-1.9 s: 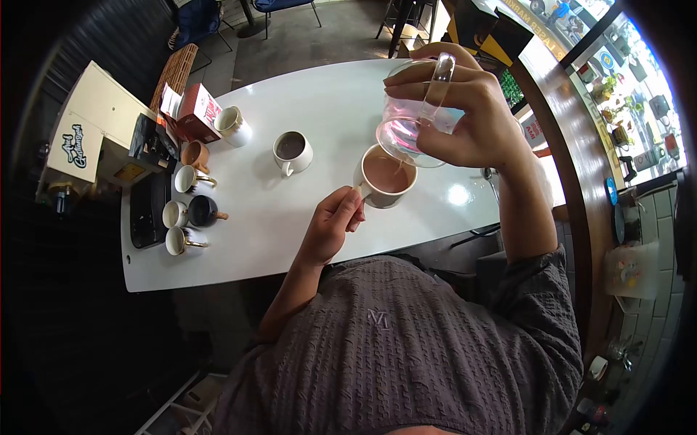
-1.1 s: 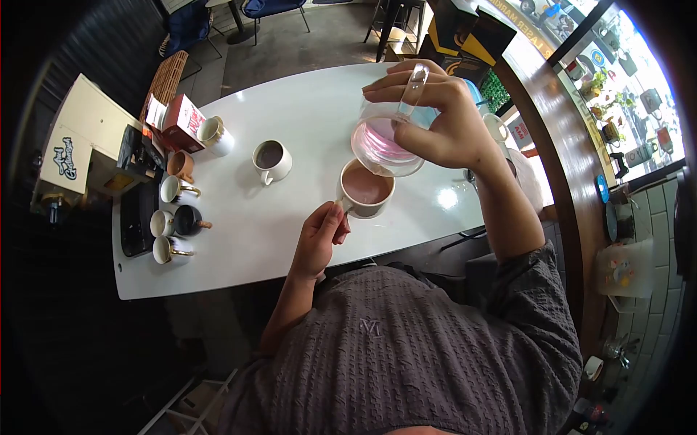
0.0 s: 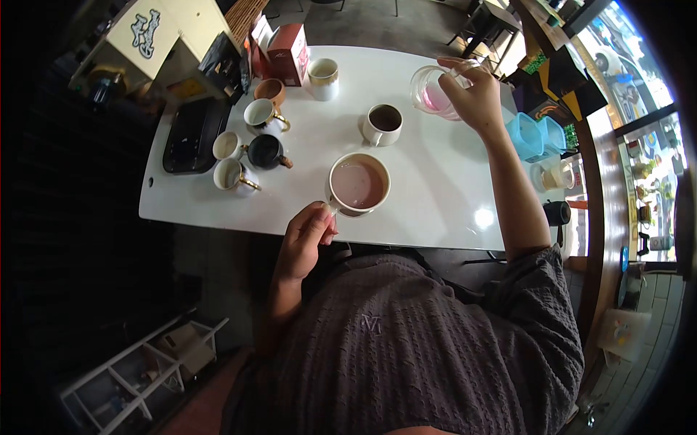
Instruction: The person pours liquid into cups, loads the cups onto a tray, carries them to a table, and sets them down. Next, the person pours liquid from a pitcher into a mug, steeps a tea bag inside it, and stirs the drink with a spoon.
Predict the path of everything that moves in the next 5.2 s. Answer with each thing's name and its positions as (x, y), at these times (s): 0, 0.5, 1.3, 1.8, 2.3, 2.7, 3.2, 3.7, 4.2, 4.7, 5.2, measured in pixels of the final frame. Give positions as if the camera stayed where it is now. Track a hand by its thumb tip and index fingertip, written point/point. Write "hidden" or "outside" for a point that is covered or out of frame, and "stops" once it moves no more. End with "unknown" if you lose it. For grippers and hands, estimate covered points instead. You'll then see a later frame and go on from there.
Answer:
clear glass pitcher: (438, 92) (407, 92) (396, 93) (394, 93) (390, 93) (408, 92) (481, 93) (523, 109) (524, 110) (522, 103) (526, 98)
white mug of light brown drink: (358, 184) (345, 198) (339, 200) (337, 197) (341, 189) (344, 181) (408, 156) (465, 155) (469, 160) (470, 155) (471, 151)
left hand: (323, 209)/(330, 227) (314, 229)/(326, 246) (309, 233)/(324, 248) (308, 228)/(322, 244) unknown
right hand: (445, 78)/(443, 65) (407, 86)/(407, 72) (395, 94)/(390, 77) (394, 90)/(390, 74) (391, 90)/(385, 73) (409, 79)/(409, 68) (493, 81)/(486, 67) (538, 106)/(526, 73) (530, 125)/(516, 91) (522, 121)/(516, 88) (532, 116)/(519, 86)

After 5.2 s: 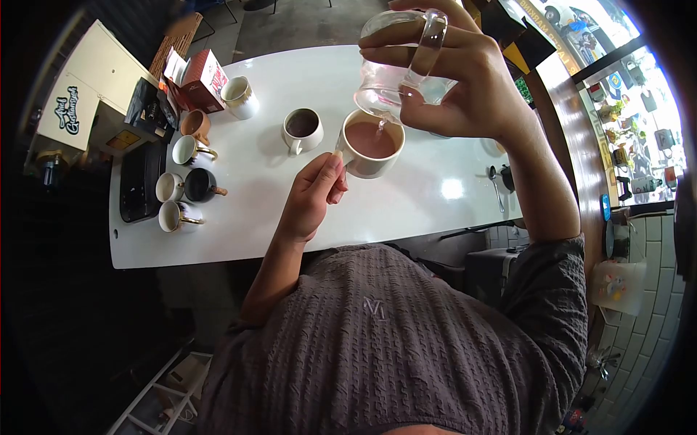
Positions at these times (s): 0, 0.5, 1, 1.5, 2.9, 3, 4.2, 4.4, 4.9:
clear glass pitcher: (394, 70) (401, 71) (333, 69) (294, 93) (429, 163) (437, 174) (450, 174) stops
white mug of light brown drink: (371, 144) (370, 141) (307, 163) (254, 198) (337, 155) (350, 148) (348, 124) stops
left hand: (334, 158)/(340, 181) (334, 159)/(339, 180) (273, 196)/(283, 212) (230, 235)/(243, 247) (314, 173)/(319, 189) (329, 164)/(334, 179) (340, 136)/(349, 147) (340, 135)/(349, 145) (331, 146)/(333, 152)
right hand: (413, 88)/(377, 58) (405, 70)/(377, 36) (342, 55)/(331, 40) (298, 107)/(281, 94) (452, 157)/(447, 146) (460, 169)/(455, 160) (472, 168)/(465, 166) (473, 166)/(466, 163) (476, 164)/(466, 166)

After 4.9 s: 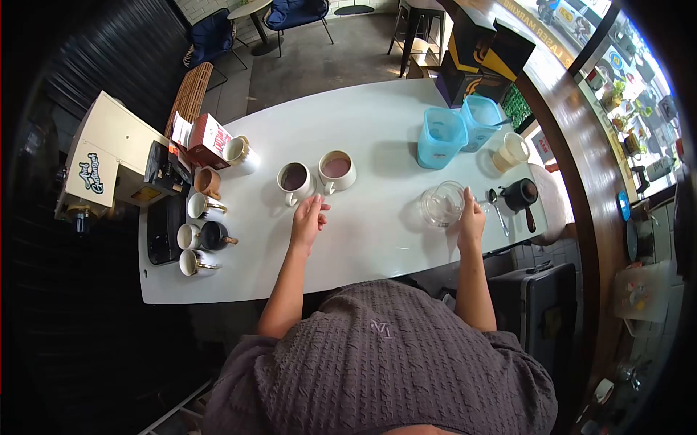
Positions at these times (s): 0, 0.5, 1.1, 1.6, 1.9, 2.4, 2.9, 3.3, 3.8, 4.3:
round dark serving tray: hidden hidden outside outside outside outside outside outside (293, 363) (303, 288)
left hand: (316, 196)/(322, 201) (319, 220)/(325, 225) (255, 370)/(265, 367) outside outside outside outside outside (265, 409)/(258, 398) (256, 335)/(257, 329)
right hand: (466, 192)/(458, 195) (453, 232)/(463, 226) (326, 312)/(328, 311) outside/(278, 430) outside outside outside (280, 423)/(270, 412) (347, 316)/(340, 306) (361, 246)/(355, 238)

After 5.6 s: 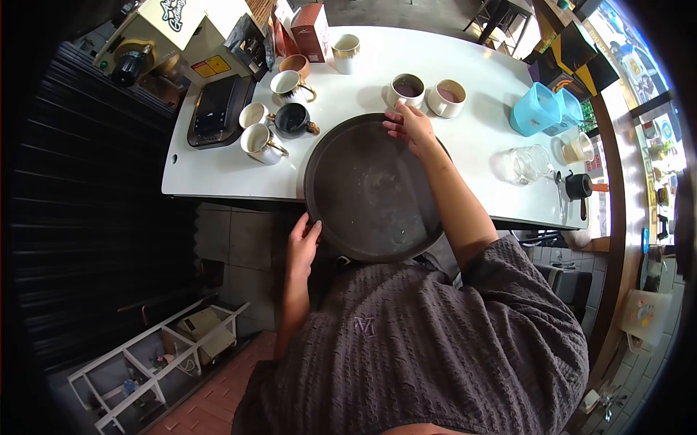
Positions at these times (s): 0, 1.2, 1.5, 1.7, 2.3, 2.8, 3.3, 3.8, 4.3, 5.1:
white mug of light brown drink: (446, 98) (446, 98) (446, 98) (446, 97) (464, 89) (437, 145) (385, 173) (386, 175) (386, 175) (357, 223)
white mug of dark drink: (405, 92) (403, 130) (417, 123) (417, 123) (417, 123) (417, 123) (417, 123) (417, 123) (417, 123) (402, 142)
round dark serving tray: (377, 187) (400, 182) (404, 177) (403, 178) (403, 171) (415, 157) (407, 160) (426, 154) (448, 141) (400, 229)
left hand: (320, 222)/(315, 211) (339, 223)/(337, 221) (341, 221)/(338, 220) (340, 222)/(338, 221) (340, 216)/(338, 217) (346, 199)/(343, 202) (332, 204)/(337, 204) (340, 197)/(337, 193) (346, 186)/(332, 188) (313, 234)/(293, 226)
right hand: (400, 102)/(393, 107) (403, 139)/(396, 150) (425, 122)/(427, 125) (443, 104)/(436, 108) (471, 101)/(464, 112) (456, 163)/(451, 178) (406, 184)/(408, 200) (445, 134)/(453, 135) (443, 115)/(441, 106) (454, 134)/(454, 132)

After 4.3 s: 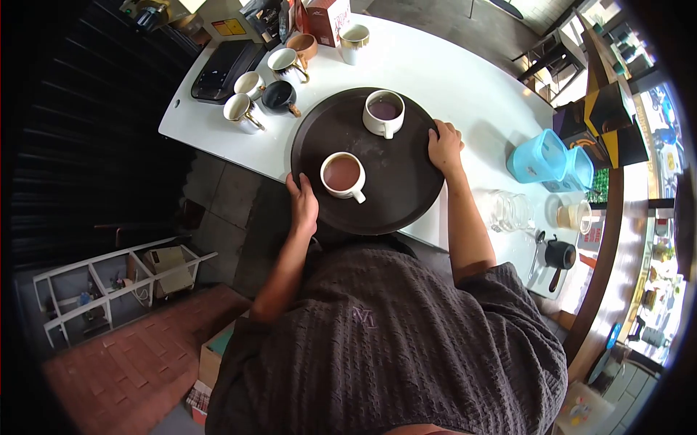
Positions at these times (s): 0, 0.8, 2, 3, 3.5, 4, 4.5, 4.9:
white mug of light brown drink: (342, 175) (290, 214) (115, 248) (97, 133) (117, 81) (145, 35) (165, 10) outside
white mug of dark drink: (383, 113) (349, 131) (105, 186) (108, 97) (132, 57) (152, 29) (165, 11) outside
round dark serving tray: (368, 161) (324, 197) (117, 221) (102, 124) (123, 76) (145, 40) (161, 18) (180, 4)
left hand: (302, 174)/(294, 172) (248, 211)/(238, 198) (104, 253)/(100, 250) (90, 129)/(93, 125) (115, 72)/(119, 68) (149, 23)/(157, 19) outside outside
right hand: (431, 131)/(433, 122) (415, 155)/(419, 152) (124, 172)/(132, 167) (116, 101)/(123, 99) (136, 67)/(141, 65) (146, 46)/(152, 45) (155, 30)/(161, 29) (172, 13)/(177, 14)

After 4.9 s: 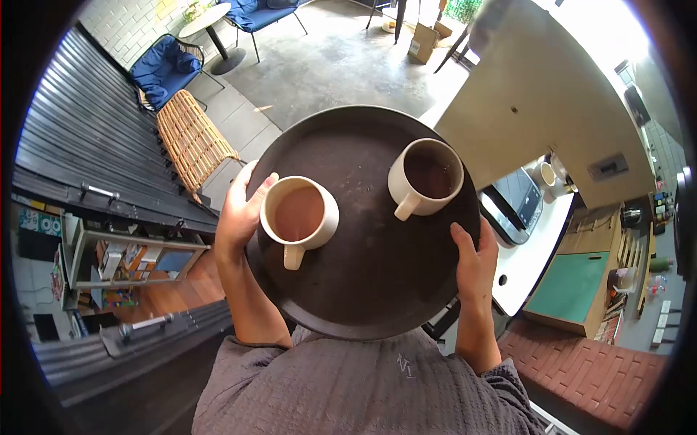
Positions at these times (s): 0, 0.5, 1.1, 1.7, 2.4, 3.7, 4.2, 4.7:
white mug of light brown drink: (300, 213) (207, 129) (203, 80) (207, 28) (205, 9) (178, 13) (173, 18) (172, 17)
white mug of dark drink: (426, 177) (290, 84) (262, 39) outside outside outside outside (219, 2)
round dark serving tray: (363, 222) (242, 124) (231, 72) (226, 19) (219, 1) (188, 7) (184, 13) (181, 14)
left hand: (271, 174)/(265, 162) (192, 106)/(195, 105) (187, 83)/(194, 84) (192, 34)/(200, 34) (194, 10)/(201, 9) (170, 16)/(175, 15) stops
right hand: (458, 223)/(458, 214) (331, 115)/(332, 107) (289, 44)/(288, 43) outside outside outside outside (221, 2)/(221, 6)

